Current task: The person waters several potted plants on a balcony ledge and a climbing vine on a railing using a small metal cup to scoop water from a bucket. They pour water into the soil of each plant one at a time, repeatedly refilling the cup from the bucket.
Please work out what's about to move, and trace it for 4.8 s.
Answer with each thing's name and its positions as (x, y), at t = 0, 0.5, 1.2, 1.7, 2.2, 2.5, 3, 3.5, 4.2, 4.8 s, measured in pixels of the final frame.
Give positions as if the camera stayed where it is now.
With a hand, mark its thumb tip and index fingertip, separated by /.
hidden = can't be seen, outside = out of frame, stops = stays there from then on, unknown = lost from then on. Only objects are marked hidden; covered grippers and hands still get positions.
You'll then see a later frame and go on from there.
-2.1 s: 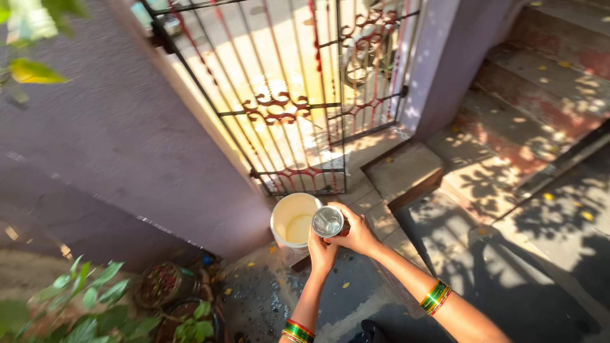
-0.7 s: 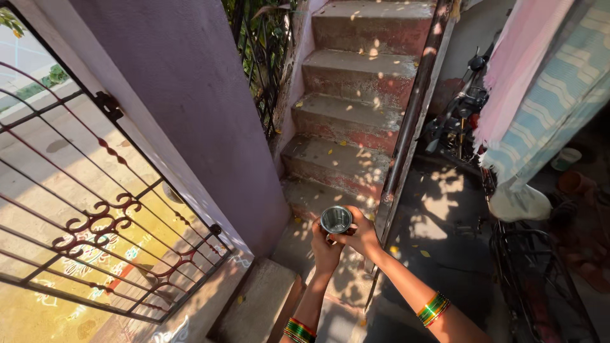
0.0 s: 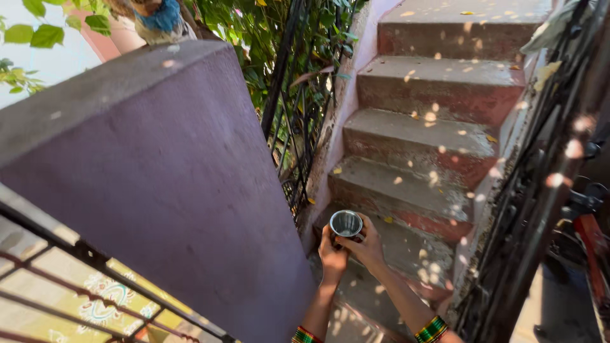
small steel cup: (346, 226) (331, 124) (325, 79) (324, 52) (303, 28) (294, 17) (284, 13) (282, 12) (275, 11) (272, 10)
left hand: (349, 239)/(338, 222) (337, 142)/(310, 117) (329, 100)/(311, 82) (316, 71)/(310, 53) (314, 57)/(306, 55) (315, 50)/(300, 38) (307, 51)/(284, 30) (308, 51)/(281, 29) (302, 48)/(276, 26) (293, 46)/(277, 33)
right hand: (337, 239)/(351, 212) (328, 139)/(334, 116) (327, 91)/(328, 72) (323, 61)/(327, 44) (300, 21)/(303, 16) (291, 18)/(297, 19) (281, 14)/(288, 14) (280, 13)/(284, 16) (273, 11)/(275, 18) (270, 11)/(273, 19)

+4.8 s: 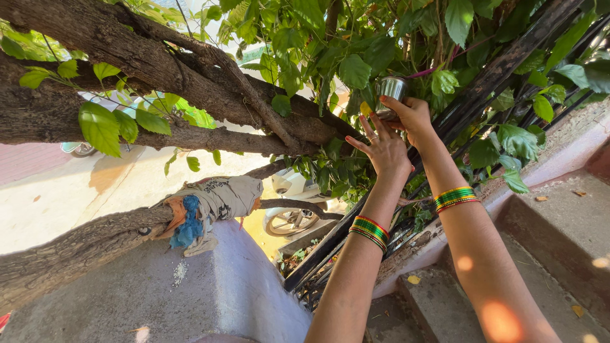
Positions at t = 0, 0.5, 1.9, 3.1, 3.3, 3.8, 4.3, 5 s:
small steel cup: (390, 94) (378, 94) (370, 100) (385, 184) (377, 191) (374, 162) (405, 137) (398, 151)
left hand: (399, 161)/(383, 130) (399, 166)/(373, 125) (399, 159)/(373, 117) (394, 210)/(364, 181) (383, 208)/(366, 185) (380, 205)/(365, 179) (394, 204)/(391, 170) (398, 187)/(374, 155)
right hand: (384, 99)/(388, 105) (374, 98)/(375, 106) (367, 106)/(372, 113) (380, 204)/(383, 177) (377, 209)/(378, 179) (374, 156)/(376, 163) (421, 122)/(404, 135) (389, 157)/(404, 144)

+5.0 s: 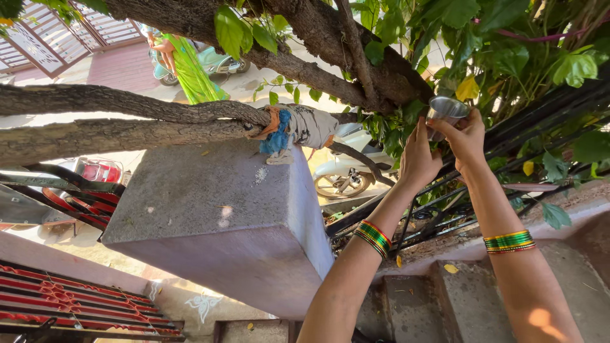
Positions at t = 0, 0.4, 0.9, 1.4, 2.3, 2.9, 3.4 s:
small steel cup: (445, 114) (448, 111) (423, 96) (371, 148) outside outside outside
left hand: (436, 153)/(417, 115) (451, 132)/(437, 102) (406, 126)/(398, 95) (358, 202)/(336, 169) outside outside outside
right hand: (433, 120)/(453, 108) (455, 107)/(441, 115) (427, 86)/(421, 94) (353, 165)/(387, 128) outside outside outside

